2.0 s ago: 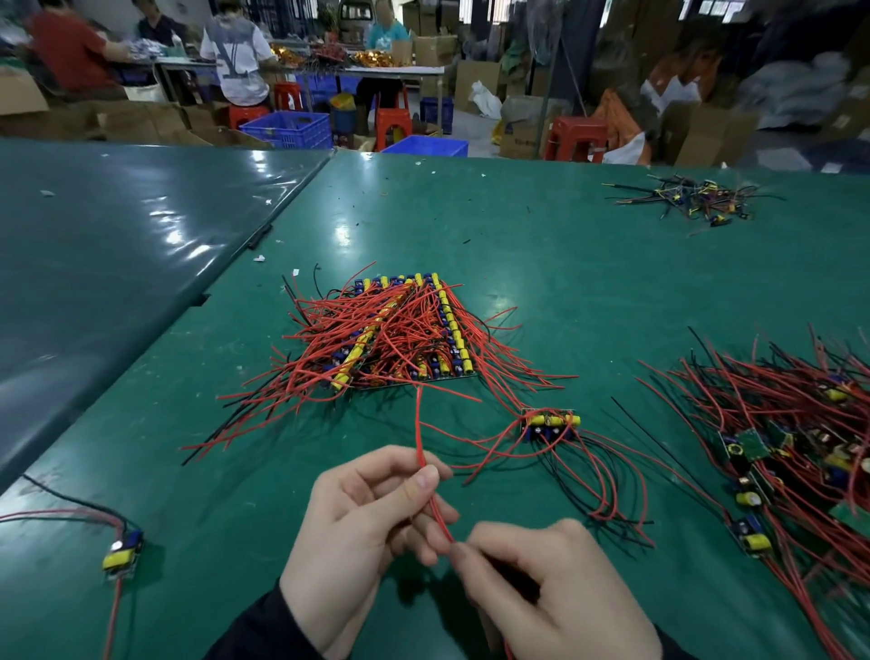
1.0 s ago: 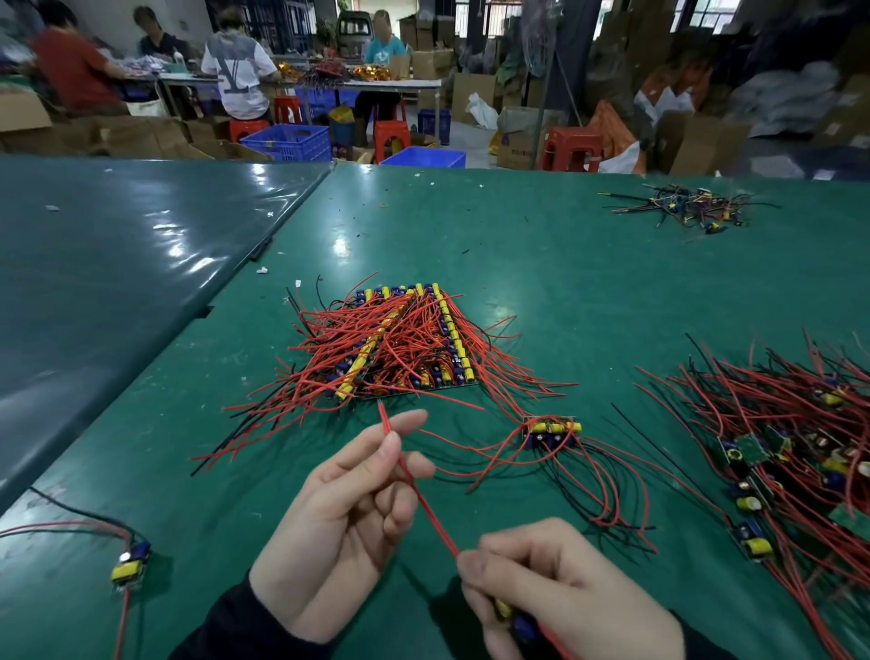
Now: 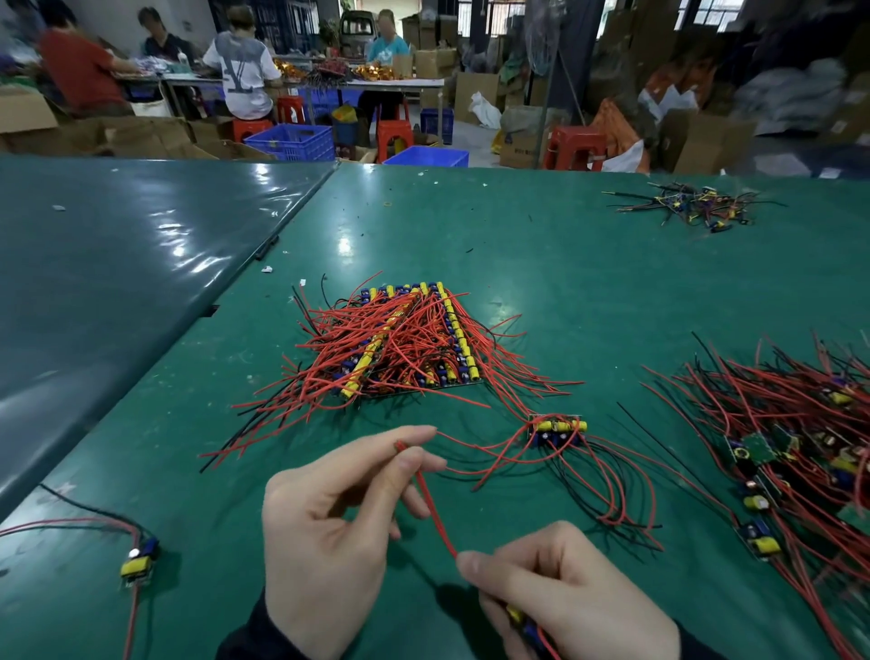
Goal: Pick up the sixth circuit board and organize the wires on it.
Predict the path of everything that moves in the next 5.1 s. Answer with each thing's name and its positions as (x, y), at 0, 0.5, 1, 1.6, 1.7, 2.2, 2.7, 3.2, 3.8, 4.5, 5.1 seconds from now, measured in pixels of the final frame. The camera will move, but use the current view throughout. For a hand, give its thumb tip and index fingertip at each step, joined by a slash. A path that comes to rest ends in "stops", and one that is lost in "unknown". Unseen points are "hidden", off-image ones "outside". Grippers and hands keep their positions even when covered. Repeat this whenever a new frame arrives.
small circuit board with red and black wires: (525, 626) (520, 624) (513, 620) (505, 518) (503, 520) (504, 523) (512, 515) (522, 493) (551, 469) (484, 492) (508, 591)
left hand: (420, 441)/(437, 433) (409, 442)/(424, 425) (366, 412)/(382, 409) (523, 557)/(540, 588) (516, 557)/(535, 587) (517, 553)/(532, 576) (513, 551)/(522, 590) (506, 523)/(507, 555) (469, 487)/(493, 496) (448, 486)/(469, 488) (484, 523)/(494, 505)
right hand: (444, 558)/(508, 642) (446, 555)/(505, 647) (452, 552)/(465, 621) (504, 486)/(484, 498) (486, 493)/(484, 499) (481, 519)/(499, 498) (514, 510)/(508, 493) (487, 540)/(516, 484) (512, 500)/(553, 474) (516, 506)/(501, 475) (465, 543)/(460, 570)

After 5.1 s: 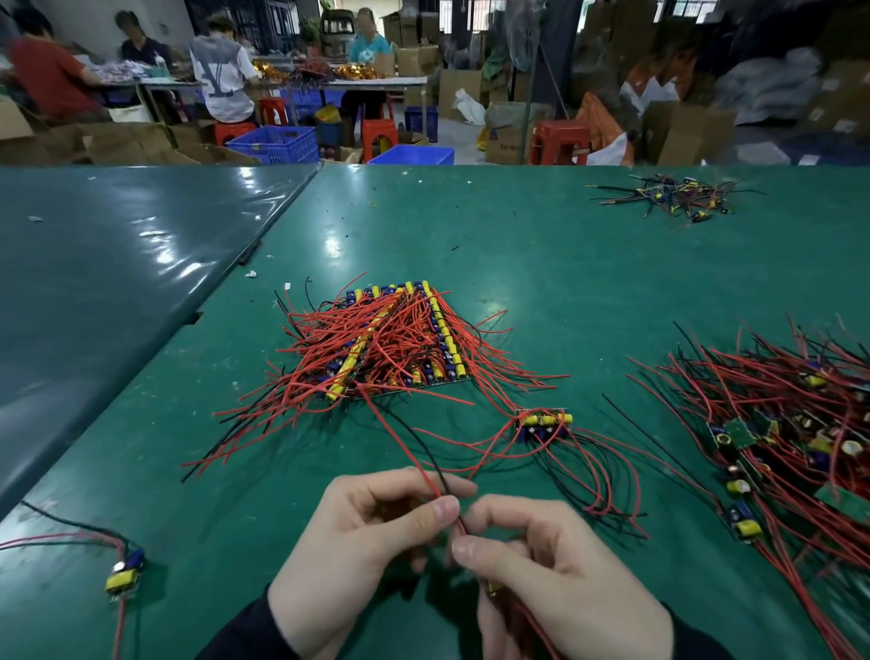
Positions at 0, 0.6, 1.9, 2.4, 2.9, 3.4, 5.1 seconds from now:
small circuit board with red and black wires: (493, 585) (509, 598) (485, 636) (495, 643) (505, 609) (502, 601) hidden
left hand: (468, 519)/(479, 501) (492, 531)/(477, 534) (404, 463)/(423, 445) (395, 453)/(416, 446) (406, 446)/(424, 432) (361, 430)/(386, 416) unknown
right hand: (449, 540)/(445, 566) (451, 540)/(460, 599) (431, 587)/(470, 648) (430, 585)/(462, 649) (441, 534)/(478, 622) (442, 538)/(478, 612) unknown

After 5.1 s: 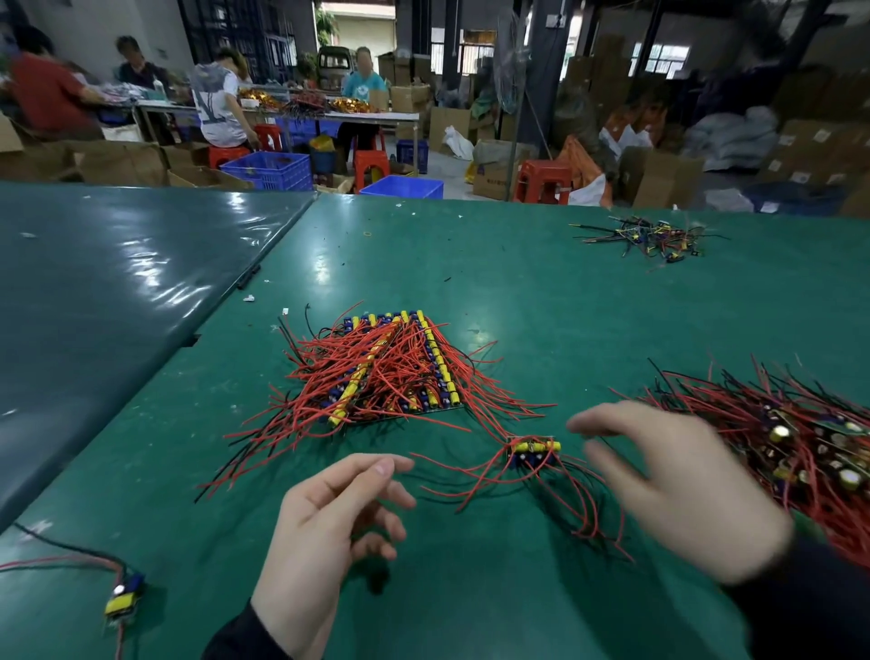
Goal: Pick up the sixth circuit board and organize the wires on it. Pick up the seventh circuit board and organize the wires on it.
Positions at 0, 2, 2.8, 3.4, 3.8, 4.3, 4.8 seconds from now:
small circuit board with red and black wires: (519, 450) (468, 552) (420, 472) (464, 510) (486, 551) (494, 490) (469, 523)
short strip of wired circuit boards: (544, 452) (496, 557) (574, 490) stops

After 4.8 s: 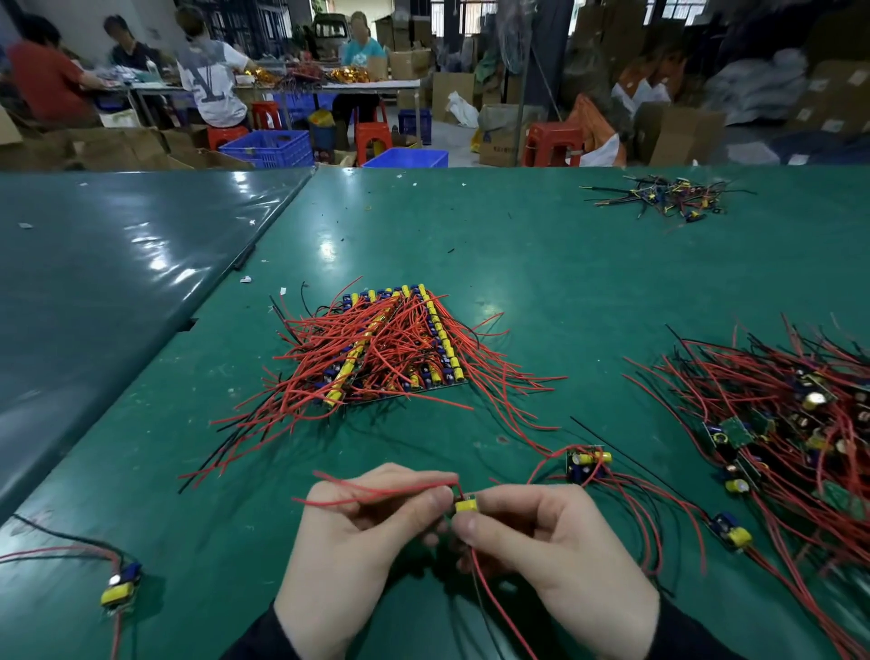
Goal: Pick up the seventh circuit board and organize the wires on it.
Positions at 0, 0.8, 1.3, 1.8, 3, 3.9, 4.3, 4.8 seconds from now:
small circuit board with red and black wires: (465, 506) (446, 560) (452, 567) (465, 585) (486, 594) (499, 604) (515, 592) (511, 600)
left hand: (452, 505)/(462, 485) (435, 512)/(456, 510) (438, 498)/(469, 497) (448, 501)/(478, 467) (397, 463)/(438, 460) (387, 462)/(415, 432) (359, 434)/(413, 408) (354, 438)/(344, 470)
right hand: (454, 537)/(435, 537) (427, 570)/(434, 549) (434, 574)/(450, 572) (436, 555)/(449, 586) (436, 551)/(462, 601) (443, 549)/(477, 594) (455, 535)/(484, 581) (452, 544)/(483, 588)

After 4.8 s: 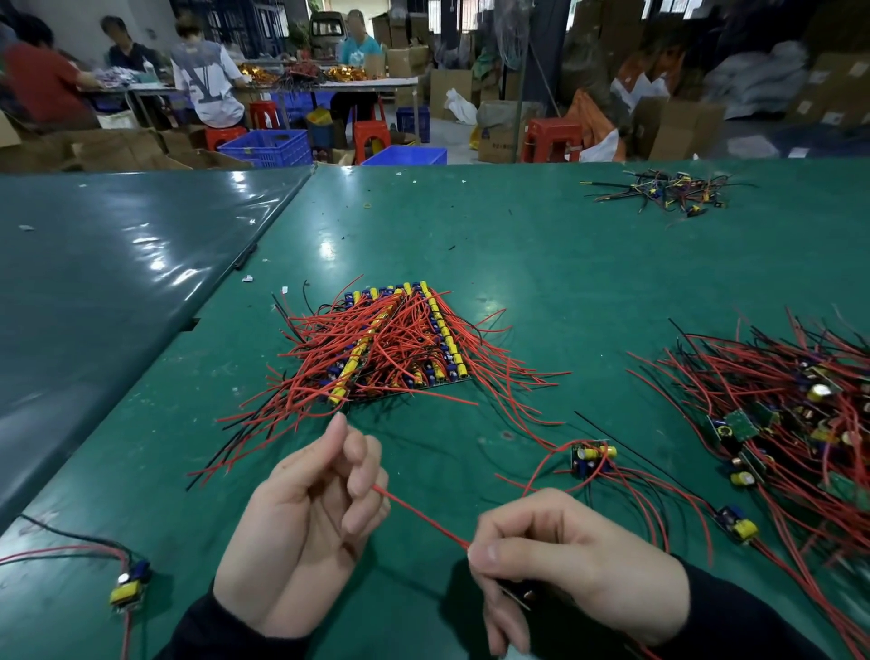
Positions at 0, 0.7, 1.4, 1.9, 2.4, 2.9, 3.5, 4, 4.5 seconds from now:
small circuit board with red and black wires: (519, 593) (503, 604) (524, 576) (515, 483) (494, 490) (457, 476) (466, 508) (465, 527) (470, 558)
left hand: (360, 434)/(350, 466) (370, 442)/(326, 487) (375, 428)/(406, 451) (465, 490)/(501, 534) (434, 553)/(461, 457) (435, 467)/(441, 461) (469, 492)/(468, 461) (469, 508)/(464, 492) (475, 524)/(459, 502)
right hand: (459, 538)/(491, 582) (445, 558)/(472, 599) (461, 539)/(495, 591) (511, 458)/(483, 467) (500, 473)/(501, 479) (454, 542)/(471, 486) (456, 517)/(444, 545) (452, 534)/(434, 568) (443, 527)/(447, 592)

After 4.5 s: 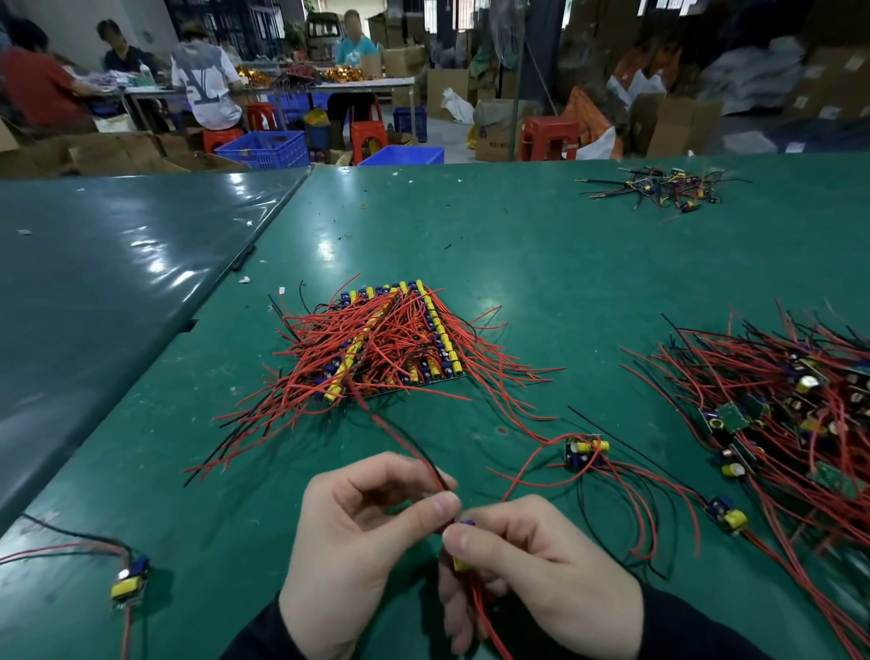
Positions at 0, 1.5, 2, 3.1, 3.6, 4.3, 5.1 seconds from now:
small circuit board with red and black wires: (462, 550) (484, 577) (488, 625) (513, 539) (497, 576) (502, 565) hidden
left hand: (467, 516)/(453, 495) (457, 471)/(460, 480) (393, 452)/(420, 435) (376, 426)/(381, 454) (363, 447)/(343, 467) (395, 457)/(359, 485) unknown
right hand: (436, 520)/(440, 582) (439, 512)/(446, 582) (427, 565)/(472, 639) (458, 513)/(496, 526) (440, 569)/(491, 580) (458, 553)/(505, 566) unknown

